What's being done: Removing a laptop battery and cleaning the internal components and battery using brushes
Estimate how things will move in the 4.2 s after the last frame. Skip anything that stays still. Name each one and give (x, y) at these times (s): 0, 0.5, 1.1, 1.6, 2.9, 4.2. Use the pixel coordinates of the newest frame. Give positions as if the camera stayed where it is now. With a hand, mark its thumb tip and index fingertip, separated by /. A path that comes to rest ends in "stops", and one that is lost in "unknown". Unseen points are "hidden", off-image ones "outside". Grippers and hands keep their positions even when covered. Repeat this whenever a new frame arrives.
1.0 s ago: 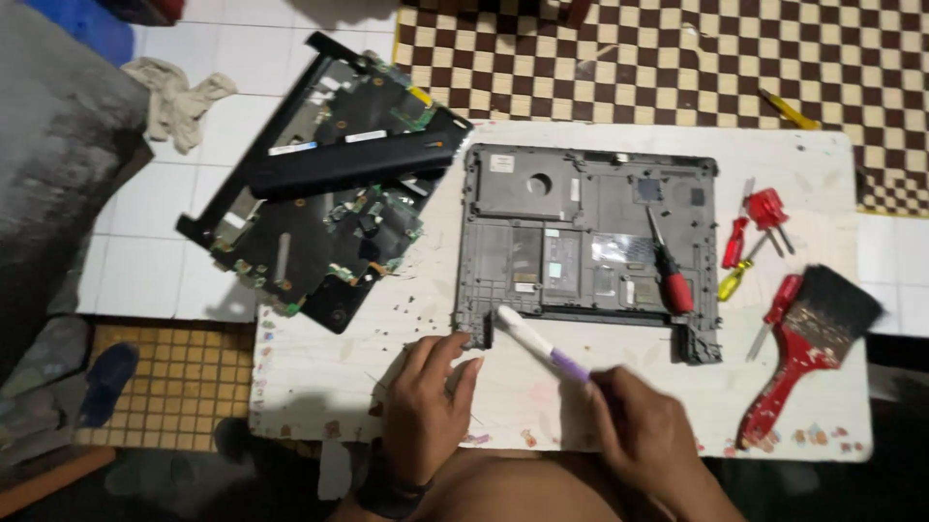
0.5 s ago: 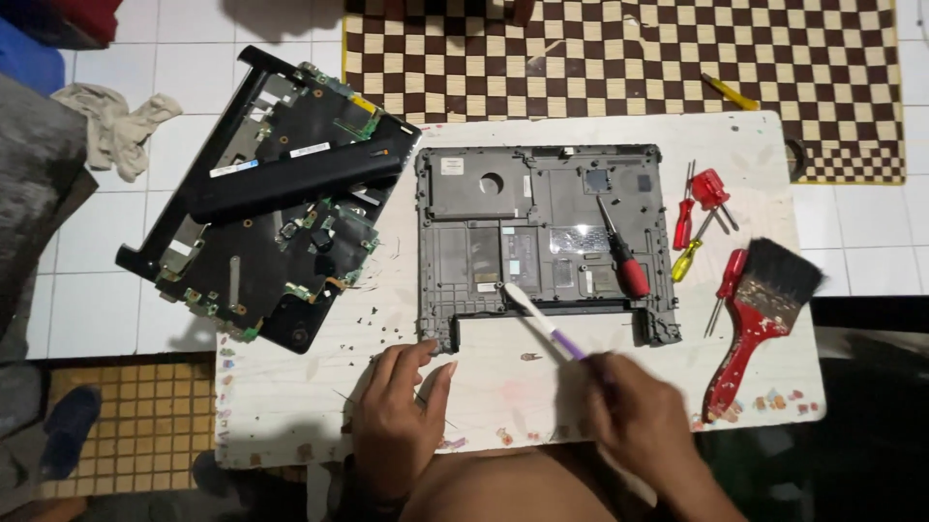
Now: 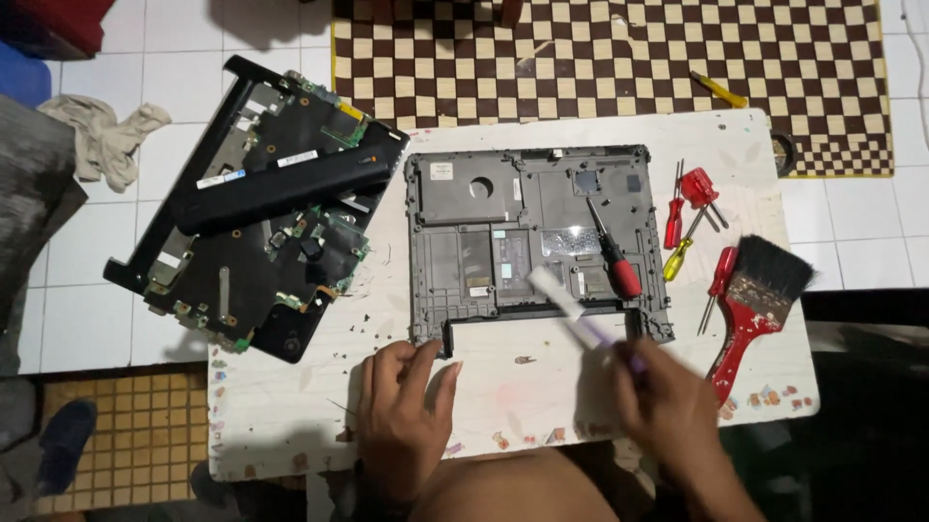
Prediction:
white and purple toothbrush: (589, 325) (592, 306) (592, 288) (600, 256) (570, 250) (578, 215)
left hand: (454, 360)/(438, 346) (466, 361)/(447, 346) (451, 356)/(447, 346) (460, 359)/(447, 346) (475, 365)/(446, 346) (474, 368)/(444, 346)
right hand: (614, 380)/(611, 365) (645, 362)/(622, 324) (638, 300)/(625, 283) (641, 289)/(633, 271) (622, 251)/(601, 237) (626, 223)/(612, 215)

